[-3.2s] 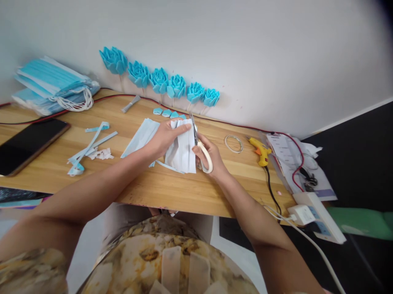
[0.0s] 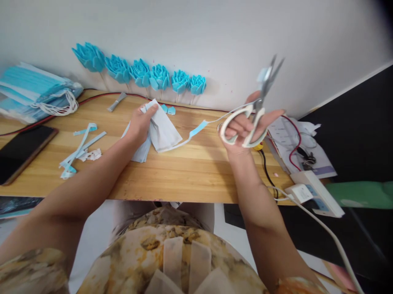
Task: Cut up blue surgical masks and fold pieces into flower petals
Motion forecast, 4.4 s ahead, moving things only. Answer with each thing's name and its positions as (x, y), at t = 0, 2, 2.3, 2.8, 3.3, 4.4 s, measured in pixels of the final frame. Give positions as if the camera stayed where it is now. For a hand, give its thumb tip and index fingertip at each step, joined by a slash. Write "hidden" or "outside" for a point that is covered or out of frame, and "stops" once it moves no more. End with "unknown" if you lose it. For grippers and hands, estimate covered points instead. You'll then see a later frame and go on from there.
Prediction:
white-handled scissors: (255, 112) (205, 127) (204, 128) (202, 128) (202, 129) (192, 140)
pleated blue and white mask piece: (161, 129) (171, 131) stops
long blue mask edge strip: (174, 147) hidden (84, 143) (87, 142) (102, 140) (88, 141)
short blue mask strip with ear loop: (198, 128) hidden hidden (58, 112) (88, 114) (88, 114)
tiny pale blue mask scrap: (263, 76) (195, 104) (193, 104) (191, 105) (191, 105) (168, 113)
right hand: (280, 103)/(252, 104) (215, 117)/(187, 122) (215, 117)/(188, 123) (213, 118)/(186, 122) (211, 119)/(186, 122) (205, 131)/(170, 137)

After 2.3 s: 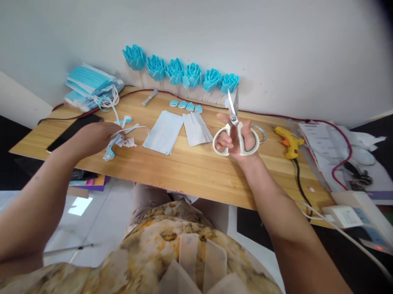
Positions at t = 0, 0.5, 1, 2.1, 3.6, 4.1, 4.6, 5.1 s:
white-handled scissors: (235, 128) (233, 128) (232, 129) (222, 139) (246, 119) (230, 132) (232, 141) hidden
pleated blue and white mask piece: (196, 129) (196, 129) (196, 129) (196, 129) (196, 129) (202, 128) (213, 128) (221, 132)
long blue mask edge strip: (122, 132) (124, 132) (136, 131) (129, 130) stops
short blue mask strip with ear loop: hidden (108, 104) (128, 108) stops
tiny pale blue mask scrap: (227, 103) (225, 104) (224, 103) (200, 111) hidden hidden hidden hidden
left hand: (112, 134)/(123, 133) (114, 126)/(116, 122) (135, 124)/(133, 120) (196, 117)/(193, 119) (158, 125)/(161, 123) (194, 137)/(196, 137) (210, 114)/(204, 116) (218, 124)/(215, 130)
right hand: (250, 117)/(218, 122) (247, 118)/(216, 121) (245, 119)/(216, 120) (239, 131)/(199, 134) (254, 109)/(229, 110) (231, 136)/(228, 127) (242, 112)/(218, 113) (226, 118)/(225, 125)

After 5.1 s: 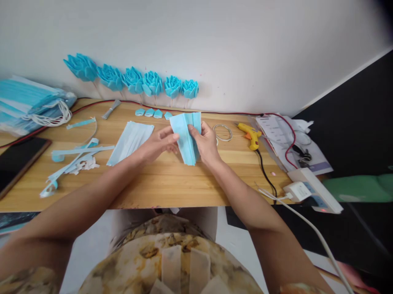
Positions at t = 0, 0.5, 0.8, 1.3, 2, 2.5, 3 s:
pleated blue and white mask piece: (187, 137) (178, 136) (177, 134) (177, 134) (170, 127) (176, 125) (178, 121)
left hand: (179, 131)/(182, 136) (169, 122)/(162, 137) (164, 118)/(160, 131) (164, 118)/(162, 129) (156, 113)/(157, 126) (170, 123)/(171, 134) (169, 122)/(169, 132)
right hand: (189, 124)/(191, 129) (193, 122)/(198, 138) (196, 120)/(198, 135) (196, 120)/(198, 136) (189, 124)/(184, 136) (191, 122)/(196, 138) (196, 121)/(199, 136)

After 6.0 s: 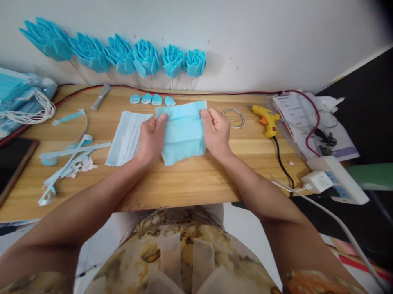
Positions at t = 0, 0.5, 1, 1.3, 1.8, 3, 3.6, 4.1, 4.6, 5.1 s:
pleated blue and white mask piece: (182, 131) (180, 133) (176, 129) (178, 120) (187, 112) (180, 126) (183, 134) (210, 101) (169, 130) (173, 128)
left hand: (172, 114)/(164, 132) (168, 109)/(163, 127) (158, 105)/(165, 117) (161, 106)/(176, 110) (188, 127)/(186, 120) (172, 113)/(175, 115) (171, 112)/(175, 124) (167, 106)/(185, 137) (141, 92)/(174, 105) (173, 127)/(177, 116)
right hand: (197, 108)/(204, 128) (195, 110)/(203, 130) (198, 109)/(194, 128) (194, 115)/(200, 131) (203, 109)/(207, 127) (198, 112)/(206, 129) (205, 107)/(208, 127) (226, 101)/(214, 109) (183, 139)/(172, 145) (188, 127)/(188, 129)

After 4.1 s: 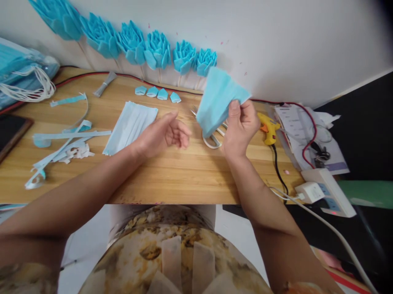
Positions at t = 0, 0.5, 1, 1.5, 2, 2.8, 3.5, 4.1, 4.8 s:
pleated blue and white mask piece: (219, 100) (173, 125) (177, 124) (184, 122) (195, 109) (199, 106) (189, 122) (189, 119) (195, 122)
left hand: (176, 99)/(189, 133) (151, 82)/(181, 101) (178, 122)/(183, 112) (181, 124)/(186, 114) (180, 112)/(184, 94) (183, 116)/(177, 110) (178, 112)/(172, 101) (173, 114)/(171, 102) (180, 116)/(179, 107)
right hand: (235, 101)/(220, 109) (186, 136)/(174, 140) (192, 124)/(192, 126) (198, 116)/(200, 119) (209, 109)/(211, 102) (225, 102)/(221, 111) (206, 112)/(206, 111) (208, 110)/(206, 112) (218, 105)/(213, 117)

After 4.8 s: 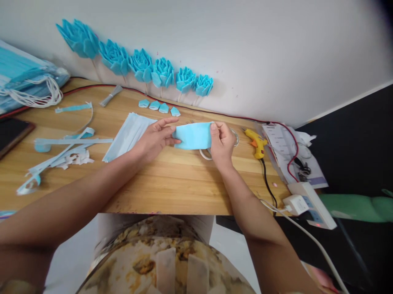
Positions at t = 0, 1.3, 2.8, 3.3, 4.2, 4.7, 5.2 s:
left hand: (180, 129)/(180, 121) (188, 133)/(179, 136) (183, 131)/(174, 132) (188, 132)/(182, 134) (186, 132)/(178, 137) stops
right hand: (214, 123)/(209, 131) (204, 127)/(200, 133) (208, 125)/(204, 125) (204, 127)/(206, 141) (210, 125)/(211, 141) (203, 127)/(205, 142) (208, 125)/(208, 141)

